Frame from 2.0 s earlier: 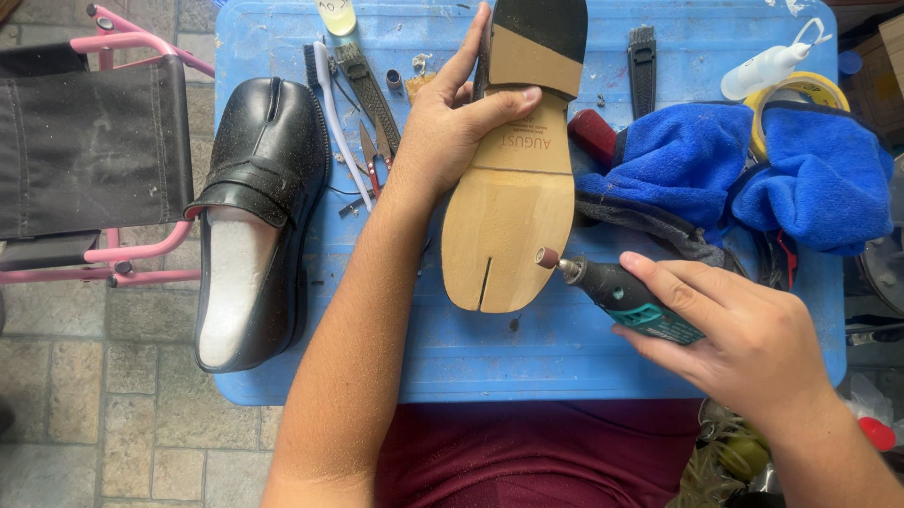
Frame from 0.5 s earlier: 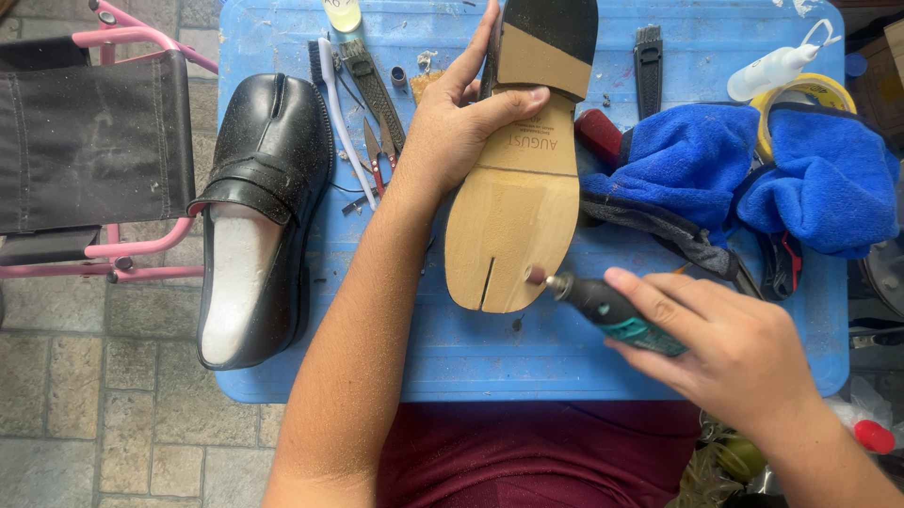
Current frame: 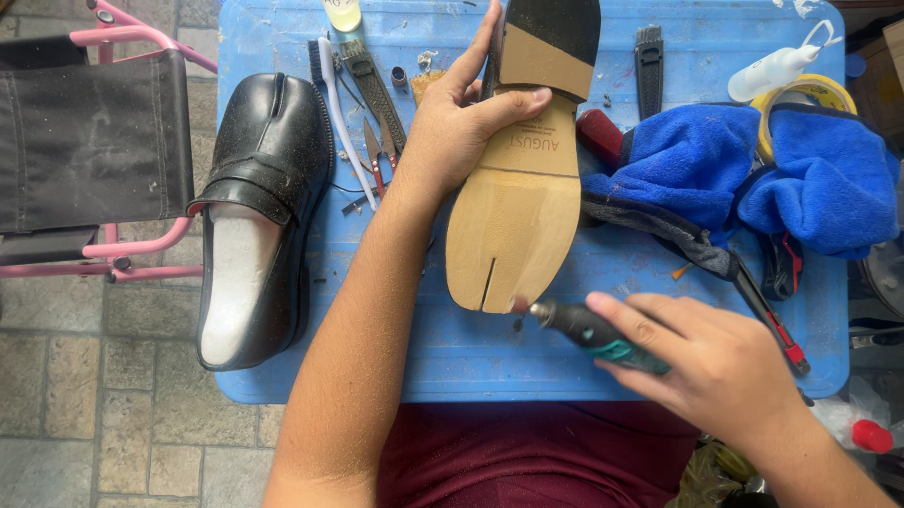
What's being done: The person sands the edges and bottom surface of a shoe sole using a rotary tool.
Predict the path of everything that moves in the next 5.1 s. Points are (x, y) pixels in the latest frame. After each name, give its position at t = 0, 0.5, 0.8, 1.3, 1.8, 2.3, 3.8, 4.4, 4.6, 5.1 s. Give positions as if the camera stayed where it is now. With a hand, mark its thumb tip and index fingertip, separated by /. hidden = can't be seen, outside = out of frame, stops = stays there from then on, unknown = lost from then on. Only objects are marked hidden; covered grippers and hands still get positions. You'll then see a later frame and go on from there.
black split-toe loafer with tan sole: (528, 148) (520, 146) (523, 142) (554, 160) (567, 263) (515, 246) (509, 246) (511, 251) stops
teal and black rotary tool: (610, 343) (624, 347) (720, 360) (735, 372) (741, 365) (742, 326) (744, 325) (742, 329) (730, 339) (729, 340)
left hand: (542, 101)/(493, 3) (524, 99)/(476, 6) (506, 114)/outside (521, 221)/(639, 180) (555, 304)/(627, 190) (524, 292)/(556, 167) (528, 294)/(559, 165) (530, 293)/(564, 170) stops
right hand: (612, 365)/(596, 297) (623, 377)/(610, 302) (721, 398)/(675, 300) (754, 410)/(692, 312) (755, 396)/(702, 307) (731, 370)/(719, 279) (731, 361)/(716, 270) (727, 369)/(718, 276) (717, 376)/(701, 285) (719, 373)/(702, 288)

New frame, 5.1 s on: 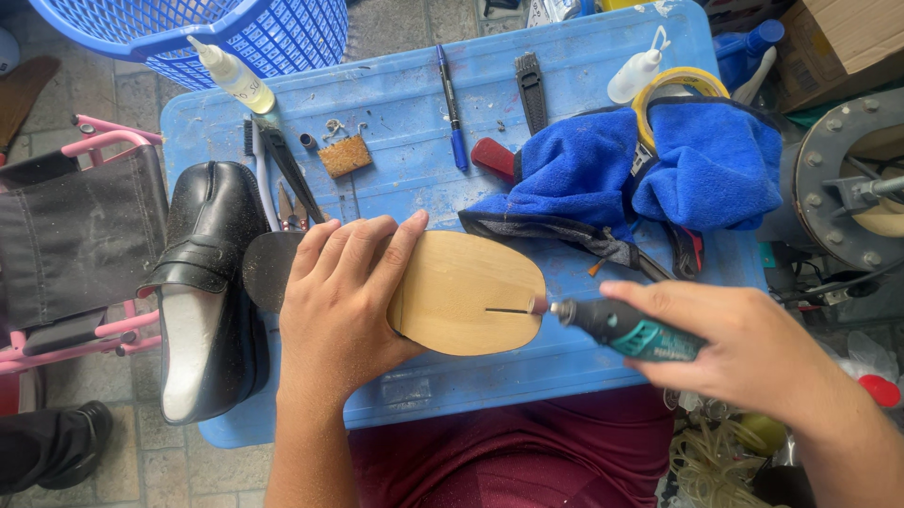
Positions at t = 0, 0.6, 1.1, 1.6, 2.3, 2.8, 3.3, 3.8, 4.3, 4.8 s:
black split-toe loafer with tan sole: (397, 289) (397, 292) (397, 292) (395, 292) (397, 293) (398, 294) (399, 263) (460, 247) (431, 256) (423, 259)
teal and black rotary tool: (638, 333) (636, 325) (628, 347) (630, 321) (627, 338) (629, 343) (656, 332) (643, 327) (668, 321) (652, 314)
left hand: (432, 320)/(419, 213) (433, 319)/(418, 214) (426, 318)/(420, 215) (430, 317)/(419, 216) (432, 317)/(422, 218) (431, 314)/(423, 219) (384, 299)/(455, 254) (448, 393)/(463, 325) (423, 330)/(385, 277) (354, 312)/(354, 272)
right hand: (636, 367)/(606, 287) (635, 363)/(610, 279) (626, 380)/(591, 301) (622, 353)/(601, 271) (628, 374)/(592, 293) (626, 376)/(593, 294) (644, 371)/(628, 287) (624, 370)/(619, 283) (680, 349)/(635, 271) (674, 333)/(619, 250)

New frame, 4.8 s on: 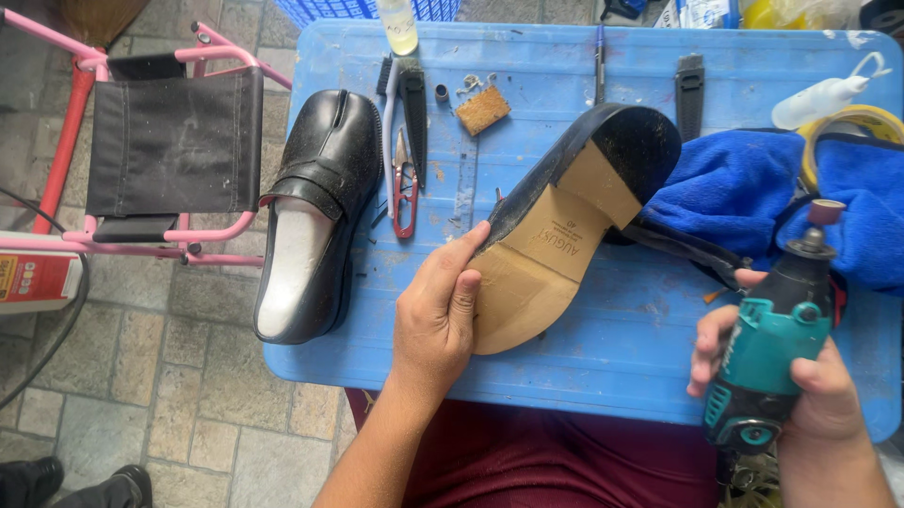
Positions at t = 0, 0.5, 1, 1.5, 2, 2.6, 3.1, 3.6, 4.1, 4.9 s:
black split-toe loafer with tan sole: (562, 230) (588, 240) (549, 205) (528, 186) (563, 191) (586, 193) (586, 188) (588, 191) stops
teal and black rotary tool: (774, 346) (768, 352) (735, 335) (755, 340) (758, 353) (690, 335) (669, 336) (651, 362) (675, 339) (648, 369)
left hand: (477, 266)/(481, 227) (520, 354)/(538, 261) (472, 266)/(479, 198) (487, 273)/(486, 172) (526, 255)/(517, 163) (514, 207)/(534, 161) (516, 211)/(527, 164) (522, 214)/(530, 167) stops
right hand: (804, 370)/(742, 274) (797, 378)/(743, 292) (760, 383)/(749, 285) (775, 380)/(747, 292) (783, 398)/(757, 295) (689, 388)/(706, 283) (664, 390)/(678, 280) (649, 412)/(644, 308) (670, 394)/(686, 286) (645, 420)/(642, 317)

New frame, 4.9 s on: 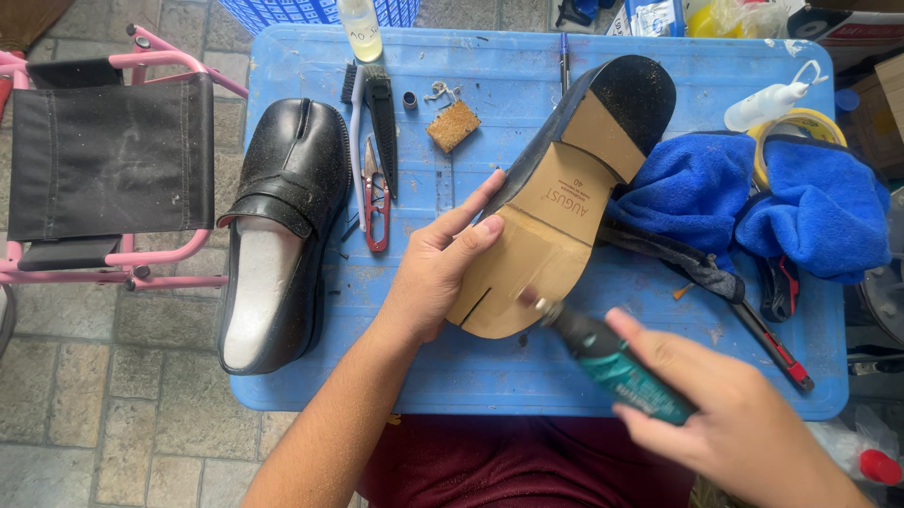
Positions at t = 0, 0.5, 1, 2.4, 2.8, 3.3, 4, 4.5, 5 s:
black split-toe loafer with tan sole: (561, 198) (559, 193) (559, 192) (561, 180) (542, 175) (551, 188) (550, 176) stops
teal and black rotary tool: (621, 368) (632, 338) (642, 333) (628, 353) (718, 341) (668, 318) (642, 308) (630, 340) (642, 318)
left hand: (495, 222)/(499, 178) (493, 220)/(497, 176) (493, 220)/(497, 176) (495, 214)/(497, 168) (484, 214)/(478, 160) (511, 204)/(532, 74) (552, 178)/(510, 84) stops
right hand: (623, 419)/(612, 319) (629, 389)/(640, 288) (639, 383)/(644, 283) (630, 394)/(633, 302) (682, 378)/(694, 293) (644, 353)/(641, 268) (632, 340)/(626, 258) (614, 369)/(599, 290) (632, 344)/(628, 270)

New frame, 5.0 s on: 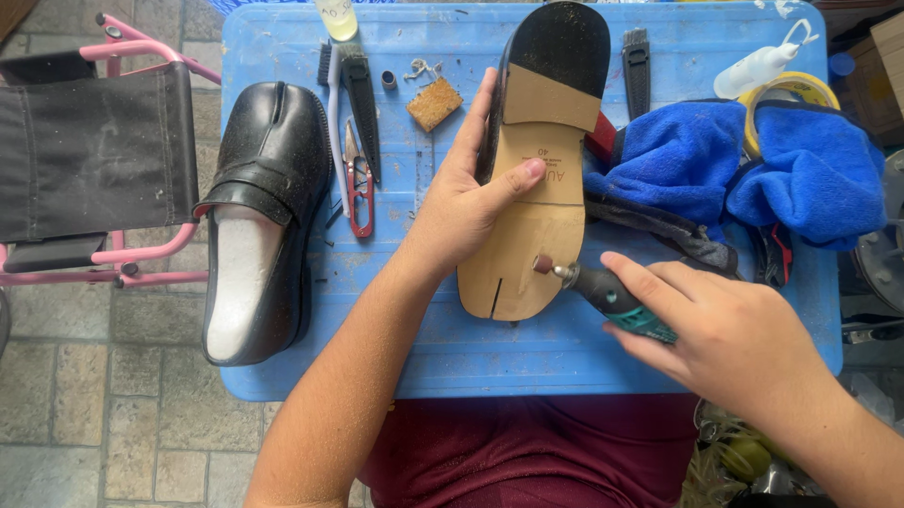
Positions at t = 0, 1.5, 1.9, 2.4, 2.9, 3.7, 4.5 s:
teal and black rotary tool: (629, 306) (627, 307) (627, 296) (620, 309) (605, 338) (634, 270) (621, 287)
right hand: (619, 333)/(613, 258) (611, 334)/(605, 255) (610, 328)/(612, 243) (614, 335)/(601, 260) (598, 362)/(570, 286) (622, 298)/(616, 218) (616, 316)/(595, 236)

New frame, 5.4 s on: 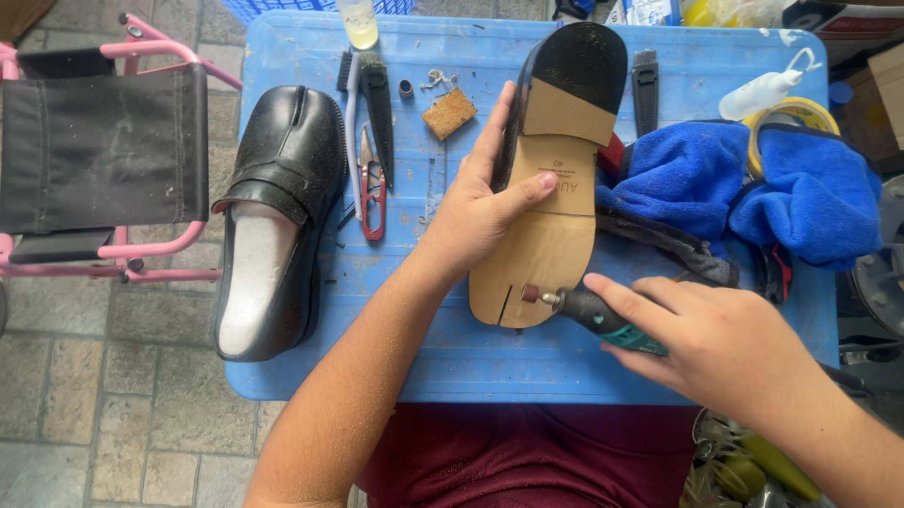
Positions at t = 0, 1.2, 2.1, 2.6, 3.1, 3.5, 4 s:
teal and black rotary tool: (619, 325) (616, 331) (605, 345) (604, 342) (614, 328) (618, 319) (613, 317)
right hand: (616, 352)/(587, 275) (604, 355)/(587, 285) (596, 369)/(567, 295) (589, 368)/(563, 292) (600, 353)/(579, 274) (606, 350)/(590, 269) (606, 346)/(589, 267)

